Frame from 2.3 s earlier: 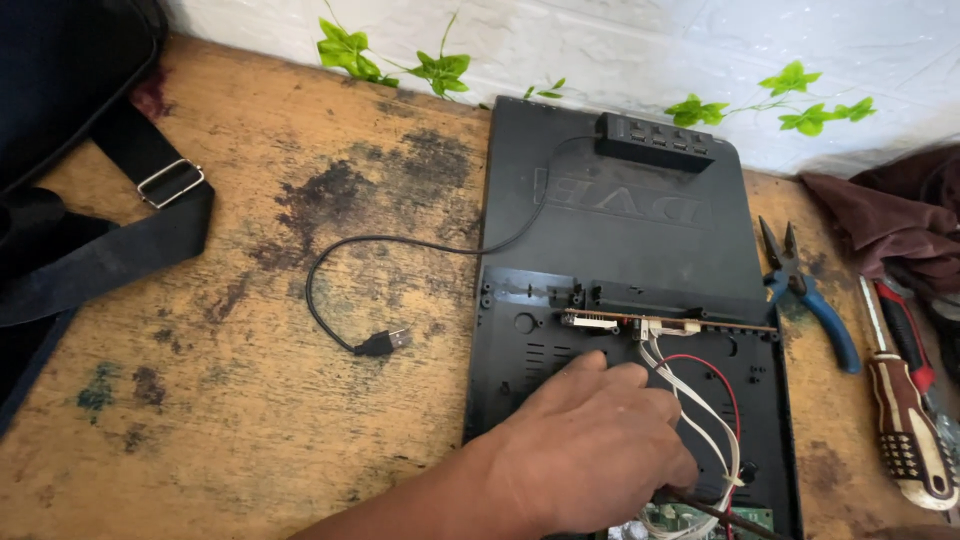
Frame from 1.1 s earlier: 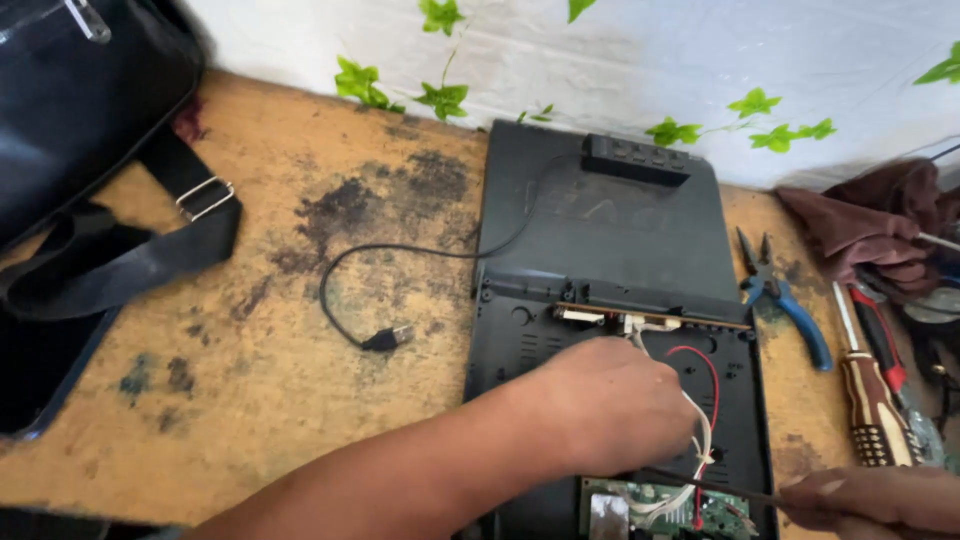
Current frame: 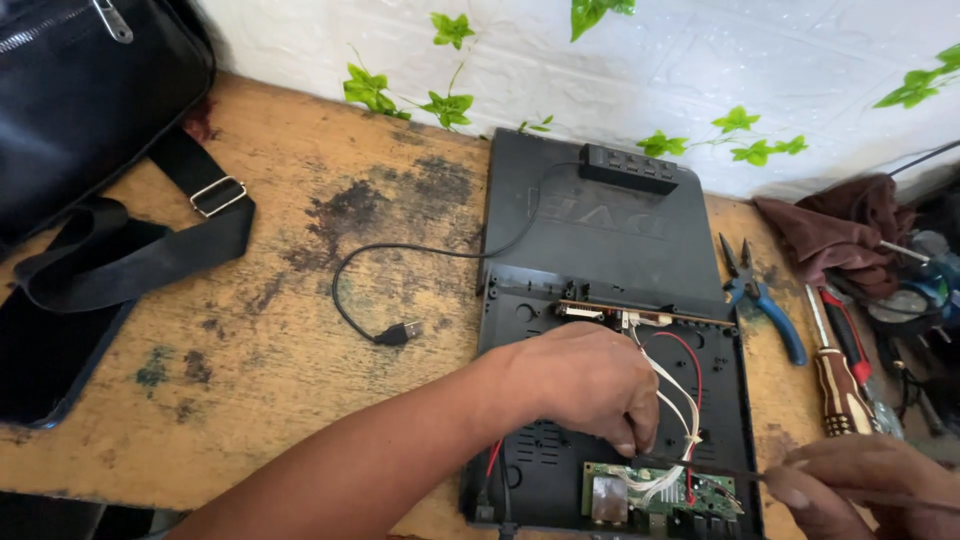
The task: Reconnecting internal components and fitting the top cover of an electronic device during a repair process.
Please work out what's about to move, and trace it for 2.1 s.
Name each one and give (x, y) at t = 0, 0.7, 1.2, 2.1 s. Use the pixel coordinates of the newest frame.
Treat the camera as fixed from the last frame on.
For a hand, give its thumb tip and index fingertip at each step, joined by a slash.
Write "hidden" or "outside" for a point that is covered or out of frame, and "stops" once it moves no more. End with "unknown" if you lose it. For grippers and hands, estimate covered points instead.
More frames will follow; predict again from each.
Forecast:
right hand: (781, 475)/(787, 482) (808, 463)/(783, 478) (789, 479)/(790, 457) (767, 468)/(757, 491)

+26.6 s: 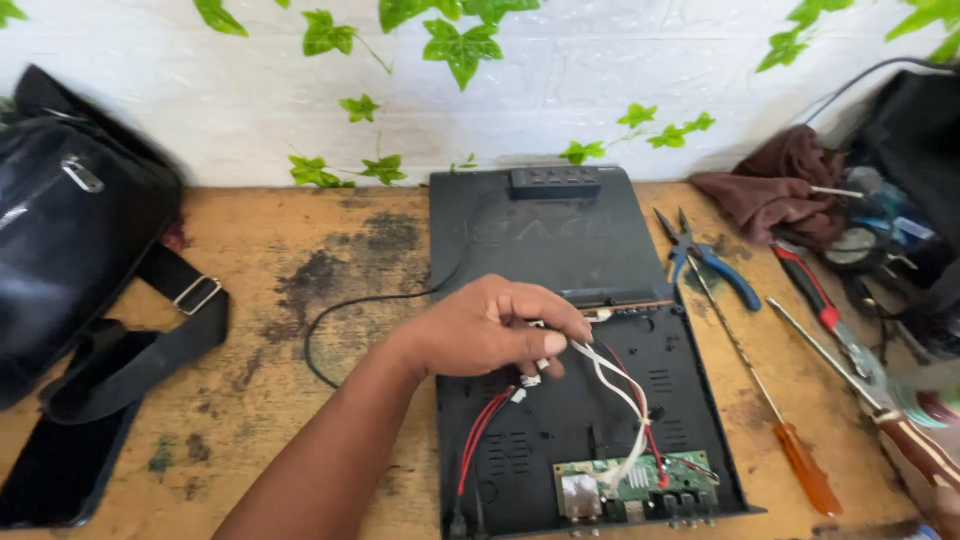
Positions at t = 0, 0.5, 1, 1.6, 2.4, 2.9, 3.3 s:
red and black wire with white connector: (636, 395) (627, 381) (621, 386) (619, 380) (627, 401) (631, 392) (636, 410)
left hand: (561, 347)/(584, 331) (530, 337)/(552, 296) (532, 314)/(552, 278) (538, 290)/(548, 278) (551, 310)/(553, 274) (521, 310)/(543, 305) (524, 319)/(534, 318)

